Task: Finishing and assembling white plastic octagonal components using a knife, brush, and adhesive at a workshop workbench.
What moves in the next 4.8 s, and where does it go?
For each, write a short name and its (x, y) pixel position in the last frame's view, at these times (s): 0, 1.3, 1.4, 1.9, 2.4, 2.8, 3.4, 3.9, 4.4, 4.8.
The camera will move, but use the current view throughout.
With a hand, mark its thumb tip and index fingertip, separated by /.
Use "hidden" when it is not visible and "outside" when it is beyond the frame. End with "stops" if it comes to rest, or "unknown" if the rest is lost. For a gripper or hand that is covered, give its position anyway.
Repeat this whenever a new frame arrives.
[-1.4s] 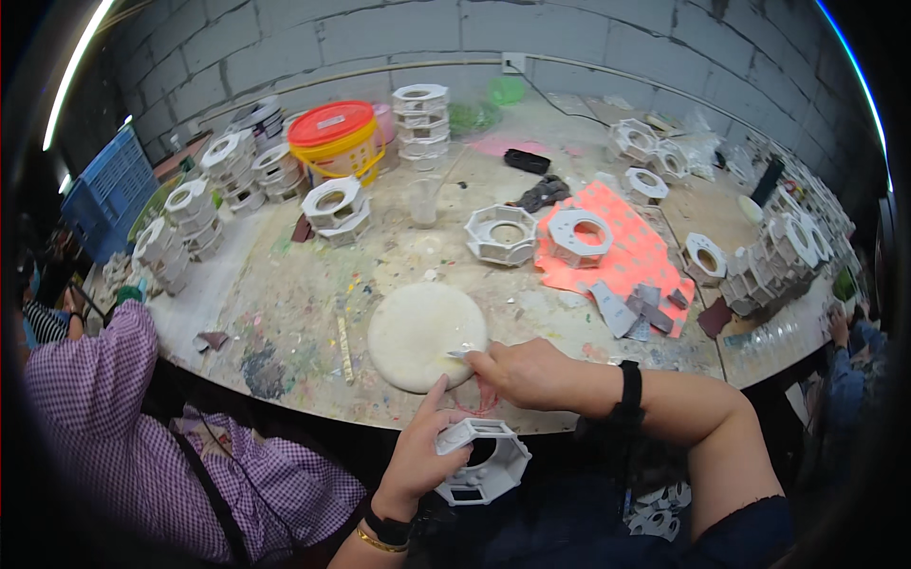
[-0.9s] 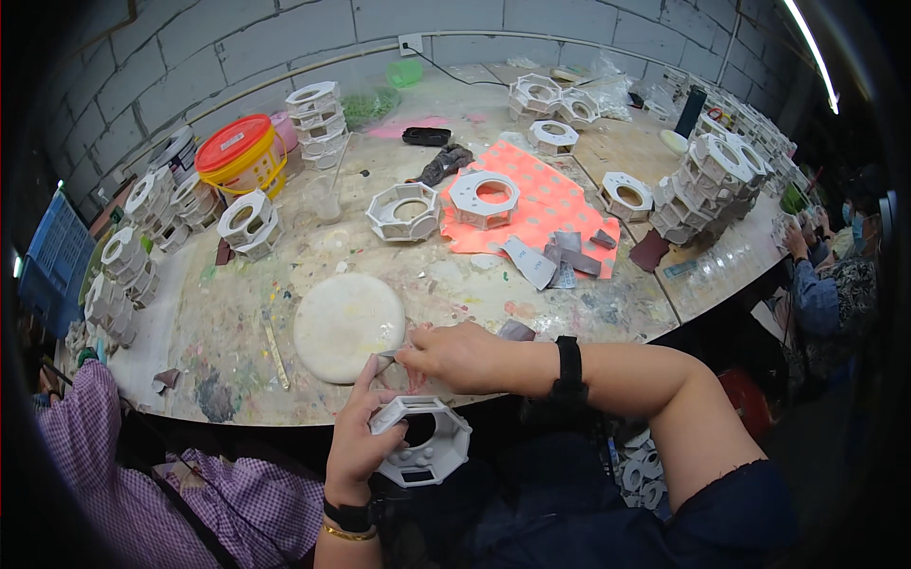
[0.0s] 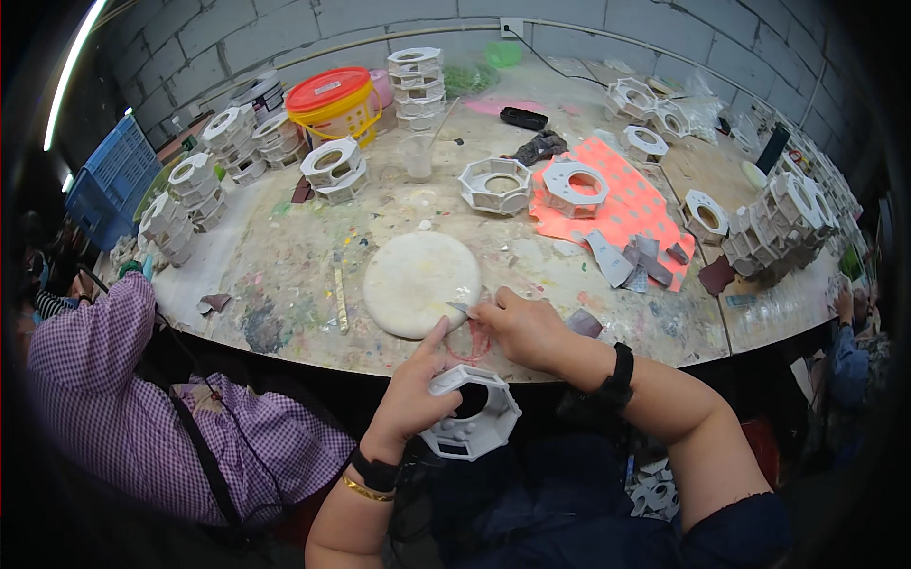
slim metal knife: (467, 310) (472, 316) (471, 312) (467, 292) (467, 281) (470, 279) (492, 263) (473, 266) (470, 270) (476, 295)
right hand: (496, 332)/(477, 316) (495, 330)/(481, 313) (495, 332)/(481, 318) (488, 311)/(478, 294) (485, 303)/(473, 286) (487, 302)/(476, 286) (501, 282)/(493, 267) (489, 283)/(481, 270) (486, 293)/(478, 279) (499, 309)/(485, 298)

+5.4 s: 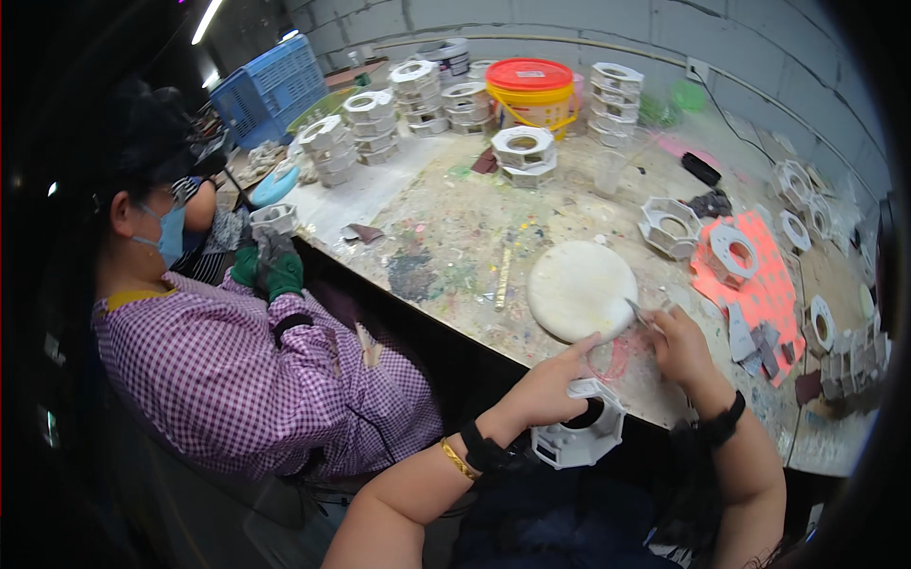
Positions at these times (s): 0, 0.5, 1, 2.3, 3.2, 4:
white octagonal plastic component: (581, 424) (570, 425) (573, 425) (571, 426) (576, 426) (522, 474)
slim metal knife: (641, 313) (616, 289) (650, 279) (617, 304) (624, 262) (635, 266)
left hand: (574, 405)/(594, 385) (564, 407)/(587, 383) (565, 403)/(589, 381) (565, 417)/(582, 389) (560, 418)/(582, 395) (501, 471)/(528, 437)
right hand: (649, 338)/(643, 319) (630, 323)/(624, 304) (650, 289)/(644, 270) (640, 330)/(628, 307) (612, 301)/(622, 289) (622, 290)/(632, 290)

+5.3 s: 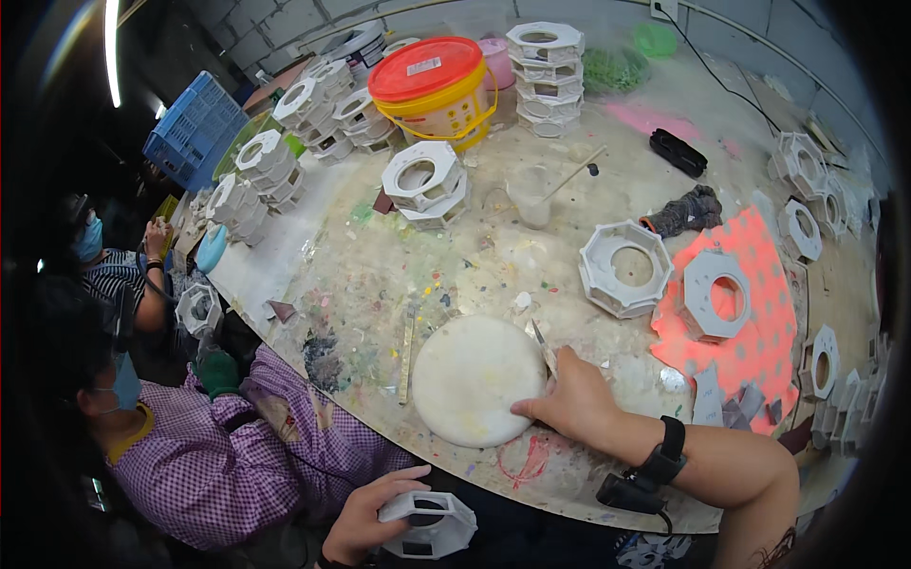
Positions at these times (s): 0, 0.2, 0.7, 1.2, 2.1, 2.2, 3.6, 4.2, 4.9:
white octagonal plastic component: (430, 523) (420, 528) (372, 480) hidden hidden hidden hidden hidden hidden
slim metal knife: (545, 351) (543, 353) (562, 356) (442, 256) (292, 130) (304, 150) (329, 194) (330, 183) (328, 156)
white round disc: (480, 380) (478, 378) (489, 375) (516, 357) (385, 317) (385, 317) hidden hidden hidden
left hand: (407, 523)/(424, 488) (397, 527)/(414, 489) (364, 484)/(370, 447) (334, 429)/(342, 401) (297, 412)/(306, 390) (300, 413)/(307, 392) (316, 429)/(324, 406) stops
right hand: (515, 409)/(558, 374) (517, 406)/(555, 375) (528, 401)/(560, 363) (571, 361)/(582, 322) (287, 151)/(295, 147) (303, 162)/(307, 160) (309, 201)/(325, 184) (325, 193)/(327, 178) (325, 163)/(329, 157)

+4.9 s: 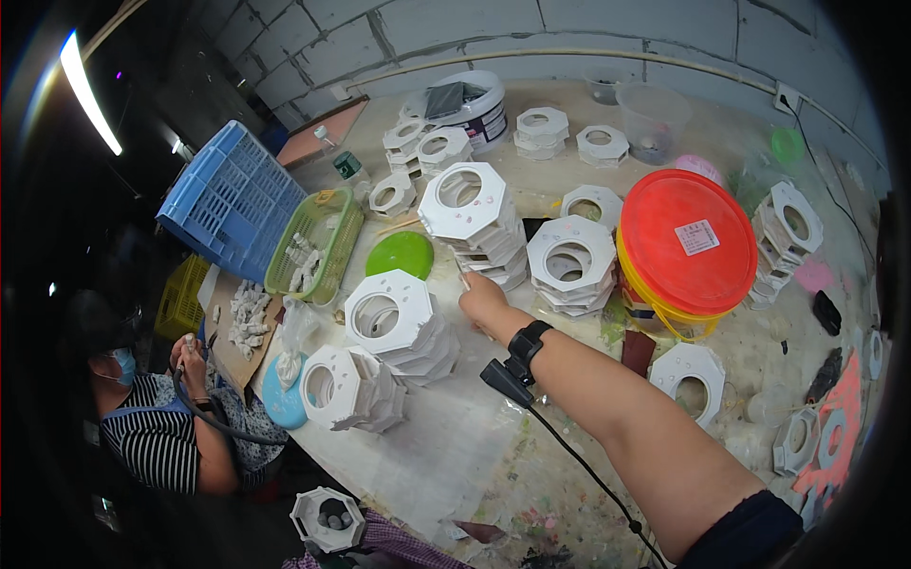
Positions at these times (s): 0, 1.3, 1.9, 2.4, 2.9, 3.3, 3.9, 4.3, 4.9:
slim metal knife: (465, 283) (452, 229) (450, 246) (448, 254) (450, 253) (447, 246) (477, 202) (595, 327) hidden
green round disc: (400, 257) (400, 257) (397, 262) (393, 266) (400, 261) (401, 257) (432, 244) (538, 426) (787, 524)
tall stack of white octagonal components: (475, 225) (490, 215) (484, 205) (481, 217) stops
left hand: outside outside outside outside outside outside/(492, 568) outside outside outside
right hand: (467, 299)/(461, 281) (422, 256)/(449, 233) (421, 254)/(446, 239) (412, 259)/(428, 258) (419, 249)/(427, 252) (419, 248)/(429, 240) (454, 234)/(471, 212) (566, 388)/(582, 356) unknown

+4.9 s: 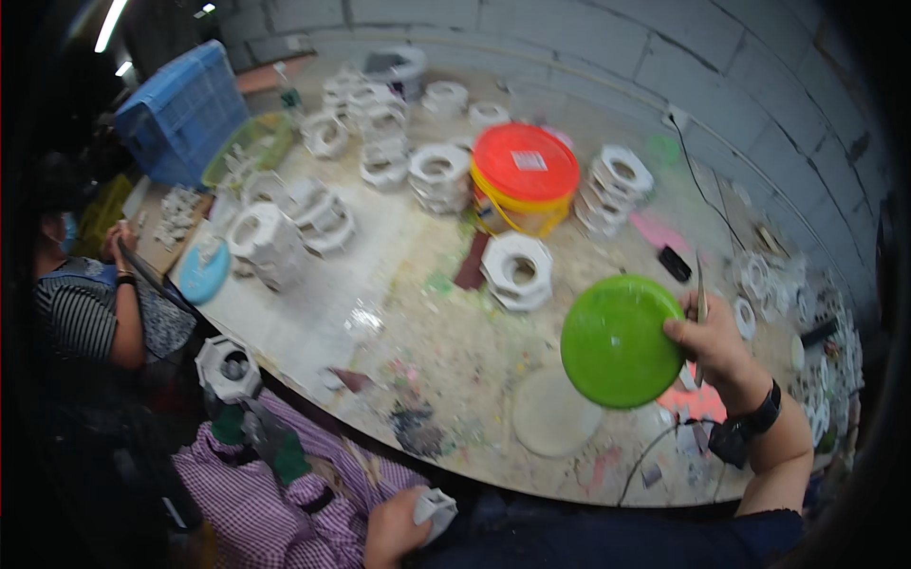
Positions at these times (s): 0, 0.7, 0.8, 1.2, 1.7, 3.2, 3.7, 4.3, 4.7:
white octagonal plastic component: (434, 511) (513, 526) (519, 524) (514, 517) (528, 520) (555, 561) (555, 554) (549, 554) (555, 564)
slim metal knife: (702, 310) (700, 429) (690, 431) (634, 439) (636, 462) (614, 458) (607, 466) (593, 471) (582, 484)
white round disc: (555, 413) (555, 413) (555, 413) (526, 386) stops
green round disc: (623, 341) (649, 445) (642, 447) (586, 436) (595, 452) stops
left hand: (427, 518)/(424, 491) (503, 532)/(508, 504) (510, 530)/(517, 502) (504, 525)/(512, 496) (517, 528)/(527, 500) (545, 566)/(560, 549) (545, 560)/(557, 543) (542, 558)/(552, 539) (548, 566)/(560, 550)
right hand: (664, 325)/(669, 319) (676, 439)/(677, 438) (666, 442)/(668, 442) (614, 441)/(611, 443) (624, 471)/(634, 459) (626, 467)/(621, 459) (618, 477)/(614, 470) (605, 481)/(599, 475) (591, 493)/(586, 482)

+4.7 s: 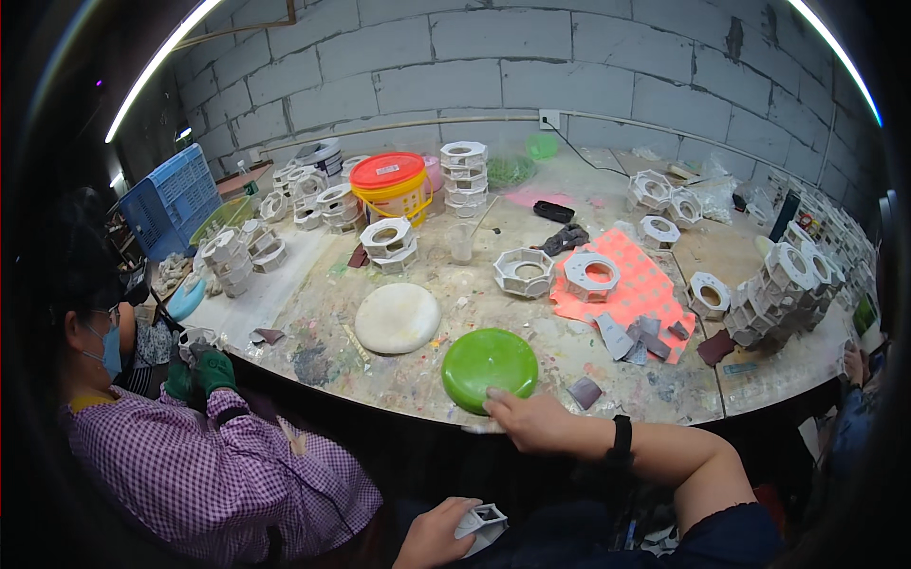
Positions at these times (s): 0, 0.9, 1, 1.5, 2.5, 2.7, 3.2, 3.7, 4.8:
white octagonal plastic component: (481, 526) (469, 464) (466, 460) (454, 463) (484, 489) (487, 479) (492, 485) (495, 477) (506, 470)
slim metal knife: (487, 414) (468, 234) (459, 242) (451, 248) (528, 278) (536, 250) (526, 241) (511, 270) (502, 291)
clear plastic cup: (460, 243) (460, 243) (453, 245) (460, 250) (499, 303) stops
thin wooden-handled brush: (483, 216) (483, 216) (478, 217) (484, 221) (499, 274) (502, 269) (501, 277) (502, 286) (500, 300)
left hand: (472, 531)/(479, 502) (465, 472)/(469, 432) (457, 470)/(465, 432) (450, 471)/(452, 437) (477, 499)/(483, 460) (480, 495)/(489, 455) (485, 497)/(494, 460) (485, 489)/(494, 451) (496, 478)/(505, 438)
right hand: (507, 427)/(490, 410) (476, 249)/(476, 247) (470, 249)/(469, 247) (462, 245)/(462, 245) (505, 293)/(517, 288) (511, 257)/(522, 264) (503, 249)/(509, 260) (502, 277)/(508, 276) (502, 303)/(506, 290)

